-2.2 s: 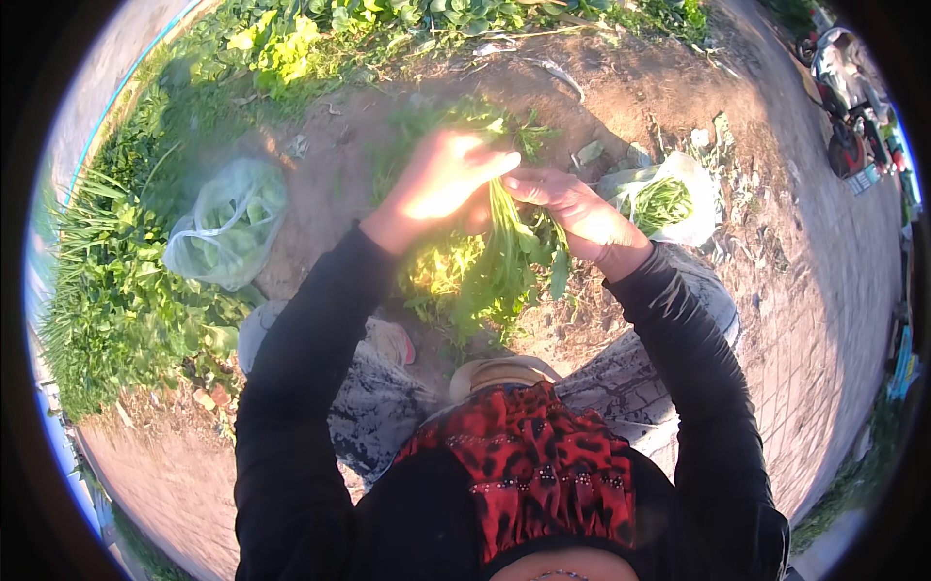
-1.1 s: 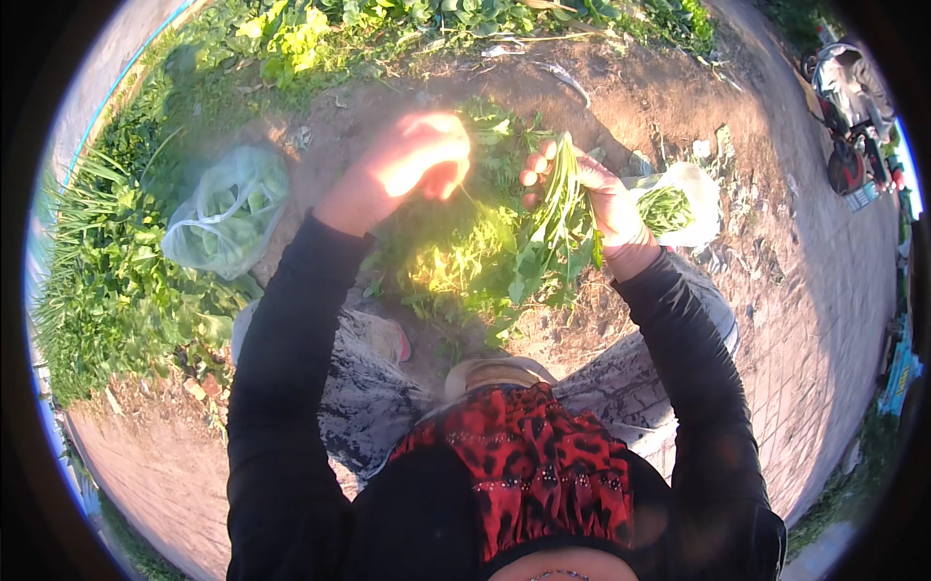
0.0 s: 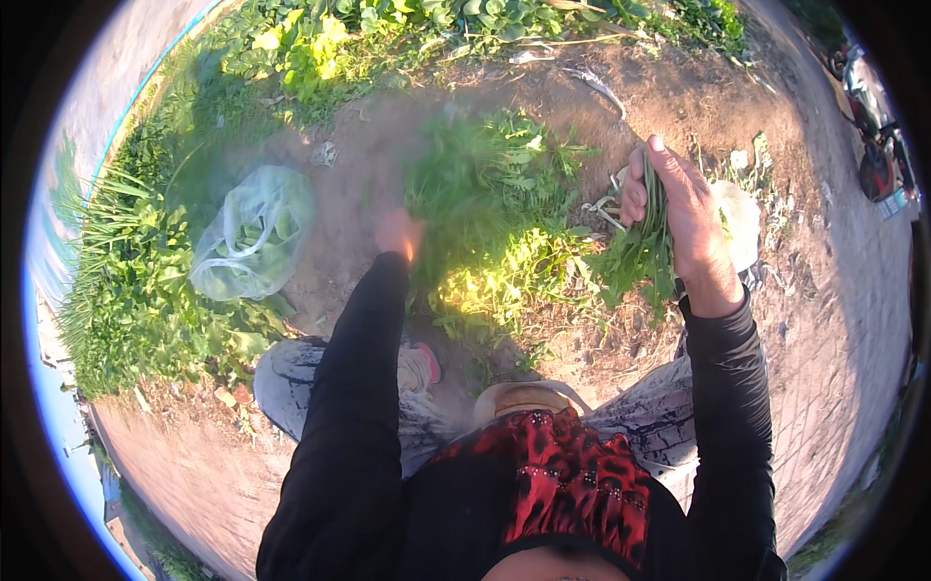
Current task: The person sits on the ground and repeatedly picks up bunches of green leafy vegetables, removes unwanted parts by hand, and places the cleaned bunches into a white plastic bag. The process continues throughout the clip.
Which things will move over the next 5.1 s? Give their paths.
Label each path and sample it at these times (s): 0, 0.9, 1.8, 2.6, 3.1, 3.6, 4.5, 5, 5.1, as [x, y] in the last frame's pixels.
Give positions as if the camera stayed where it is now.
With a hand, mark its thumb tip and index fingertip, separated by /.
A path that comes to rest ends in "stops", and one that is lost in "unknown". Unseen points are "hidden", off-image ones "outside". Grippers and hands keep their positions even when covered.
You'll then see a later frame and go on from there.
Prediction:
bunch of leafy greens: [640, 244] [590, 272] [585, 280] [579, 260] [571, 286] [571, 290] [568, 307] [591, 304] [594, 302]
left hand: [416, 222]/[405, 222] [393, 136]/[397, 127] [482, 203]/[492, 184] [514, 206]/[516, 190] [525, 222]/[520, 217] [469, 173]/[458, 181] [528, 241]/[519, 238] [457, 198]/[462, 192] [497, 231]/[500, 221]
right hand: [656, 136]/[640, 172] [540, 215]/[528, 217] [548, 203]/[527, 220] [554, 222]/[550, 206] [542, 235]/[540, 216] [551, 232]/[536, 226] [562, 256]/[544, 247] [576, 240]/[563, 239] [574, 241]/[555, 232]

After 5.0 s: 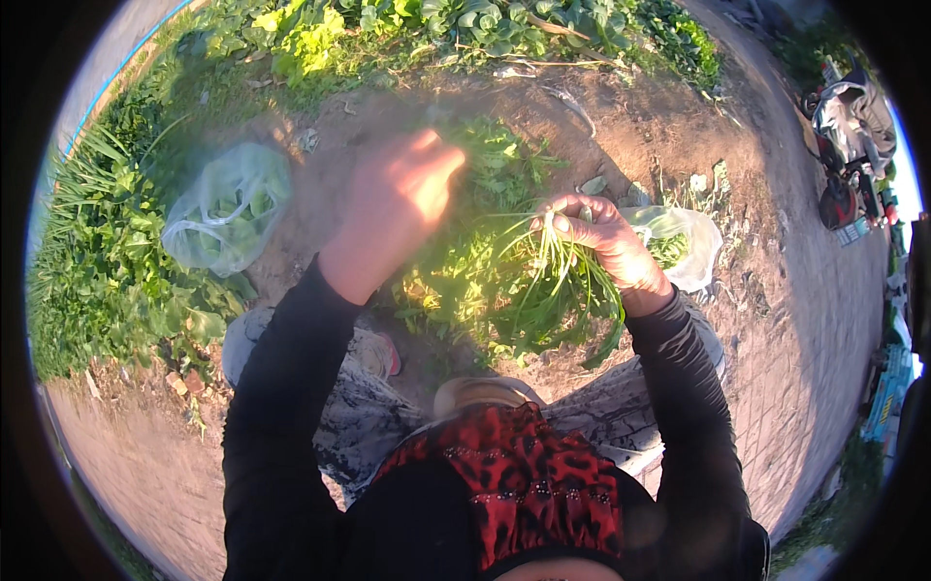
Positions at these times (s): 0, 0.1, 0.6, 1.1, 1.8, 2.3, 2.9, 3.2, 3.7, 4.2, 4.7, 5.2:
bunch of leafy greens: [564, 279] [566, 277] [558, 269] [564, 278] [607, 241] [628, 234] [576, 259] [540, 257] [584, 235] [665, 206] [677, 201] [657, 227]
left hand: [449, 174]/[455, 170] [485, 204]/[488, 197] [519, 226]/[509, 219] [450, 200]/[443, 203] [436, 150]/[448, 143] [450, 197]/[453, 196] [497, 220]/[500, 214] [534, 190]/[534, 185] [454, 124]/[447, 137] [440, 143]/[433, 149] [515, 158]/[521, 151] [537, 138]/[534, 140]
right hand: [554, 219]/[541, 220] [551, 221]/[534, 213] [543, 222]/[529, 212] [548, 222]/[533, 219] [613, 167]/[599, 160] [620, 159]/[611, 154] [538, 198]/[526, 183] [517, 212]/[505, 185] [567, 186]/[571, 183] [679, 153]/[687, 173] [682, 176]/[686, 183] [650, 174]/[653, 171]

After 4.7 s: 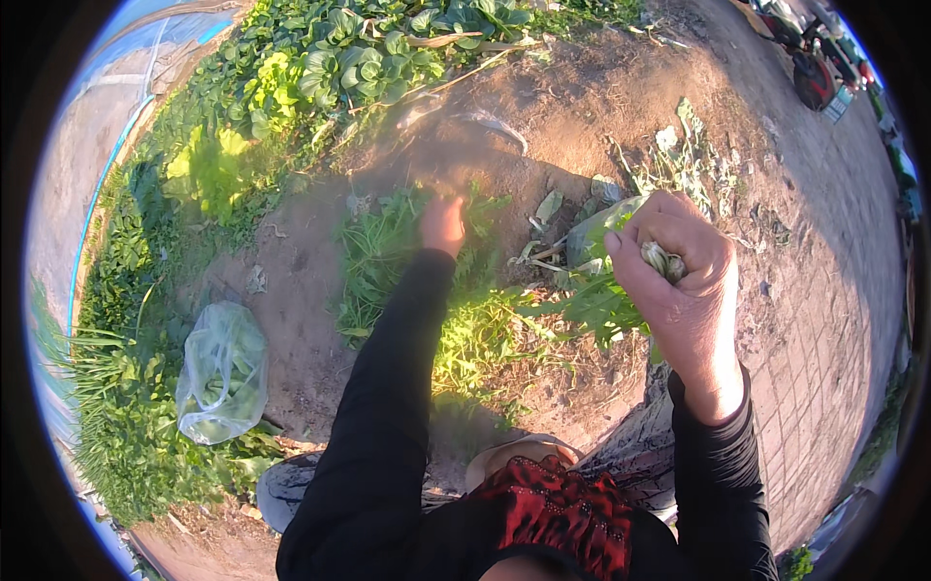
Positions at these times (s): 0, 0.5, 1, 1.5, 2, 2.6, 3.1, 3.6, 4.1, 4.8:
bunch of leafy greens: [614, 290] [603, 313] [458, 386] [481, 382] [468, 414] [479, 445] [477, 449] [492, 450] [493, 459] [510, 418]
left hand: [455, 212]/[457, 202] [445, 214]/[444, 216] [408, 350]/[403, 355] [427, 361]/[427, 360] [418, 369]/[423, 372] [402, 377]/[394, 365] [413, 409]/[406, 398] [401, 401]/[400, 378] [414, 409]/[414, 404] [370, 380]/[382, 381]
right hand: [613, 246]/[623, 252] [572, 245]/[578, 235] [429, 354]/[410, 321] [464, 327]/[453, 323] [449, 362]/[437, 356] [438, 398]/[435, 382] [433, 407]/[435, 392] [433, 394]/[429, 389] [442, 408]/[438, 419] [444, 361]/[435, 345]

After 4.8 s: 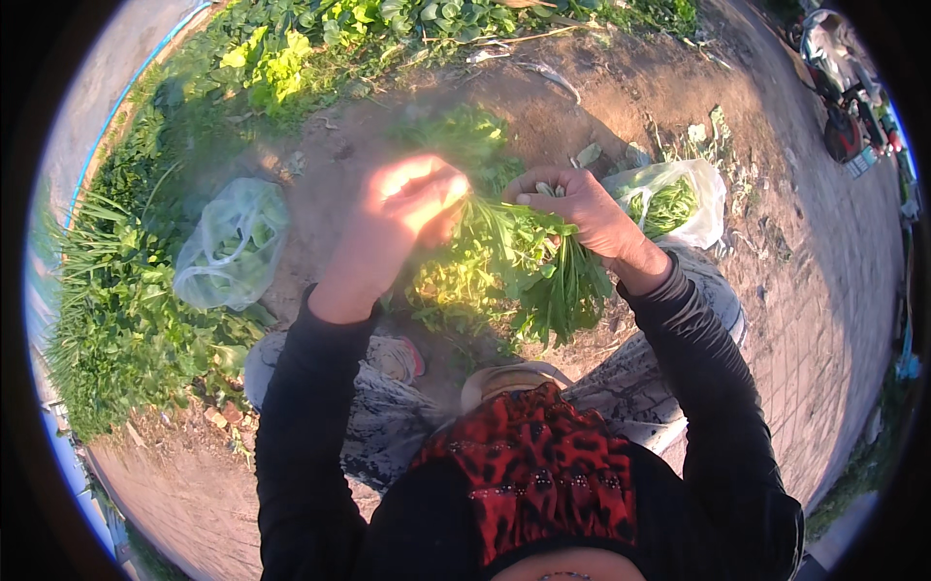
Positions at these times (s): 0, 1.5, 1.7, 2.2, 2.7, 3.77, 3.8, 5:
bunch of leafy greens: [560, 269] [561, 227] [576, 218] [602, 277] [655, 286] [660, 199] [657, 201] [668, 199]
left hand: [458, 182]/[465, 191] [465, 231]/[461, 226] [458, 233]/[447, 217] [594, 251]/[582, 214] [668, 270]/[665, 262] [654, 231]/[654, 226] [650, 235]/[648, 230] [434, 111]/[431, 107]
right hand: [517, 196]/[505, 190] [564, 136]/[556, 142] [591, 131]/[569, 131] [584, 179]/[571, 197] [676, 205]/[686, 202] [704, 167]/[701, 171] [705, 168]/[701, 172] [549, 128]/[544, 118]

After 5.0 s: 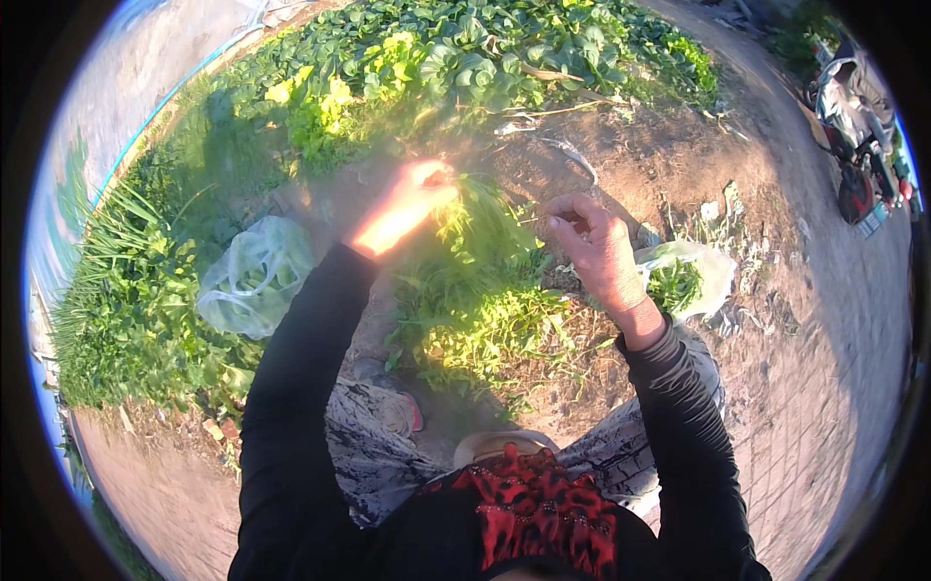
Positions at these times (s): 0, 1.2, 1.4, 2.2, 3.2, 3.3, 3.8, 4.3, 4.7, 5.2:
small bunch of leafy greens: [473, 225] [505, 271] [508, 268] [531, 250] [528, 263] [530, 263] [543, 262] [589, 239] [566, 257] [575, 296]
left hand: [454, 194]/[452, 189] [483, 243]/[483, 236] [484, 258]/[488, 231] [416, 268]/[428, 256] [512, 251]/[510, 228] [509, 246]/[503, 229] [477, 239]/[480, 231] [418, 264]/[416, 264] [541, 225]/[534, 205] [550, 243]/[555, 232]
right hand: [554, 221]/[551, 210] [500, 242]/[499, 237] [510, 238]/[512, 235] [564, 206]/[559, 204] [532, 243]/[534, 234] [534, 243]/[537, 235] [557, 227]/[560, 220] [607, 203]/[603, 190] [576, 220]/[575, 215] [572, 243]/[566, 247]

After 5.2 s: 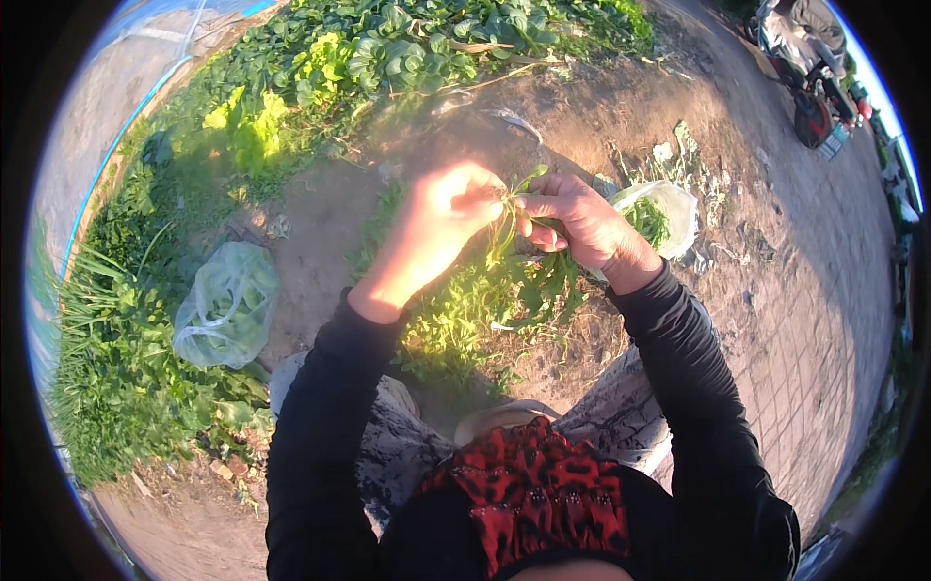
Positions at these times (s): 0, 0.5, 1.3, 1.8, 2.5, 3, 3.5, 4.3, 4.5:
small bunch of leafy greens: [532, 254] [547, 257] [519, 267] [512, 275] [519, 279] [523, 282] stops
left hand: [496, 206]/[499, 193] [493, 366]/[496, 354] [456, 229]/[459, 233] [475, 240]/[482, 243] [475, 261]/[475, 254] [451, 223]/[454, 224] [444, 216]/[447, 226] [459, 230]/[454, 238] [460, 225]/[448, 239]
right hand: [518, 201]/[513, 207] [540, 199]/[513, 188] [513, 215]/[497, 233] [509, 220]/[495, 237] [510, 231]/[499, 247] [506, 238]/[500, 252] [488, 248]/[493, 259] [487, 244]/[474, 256] [487, 241]/[477, 254]

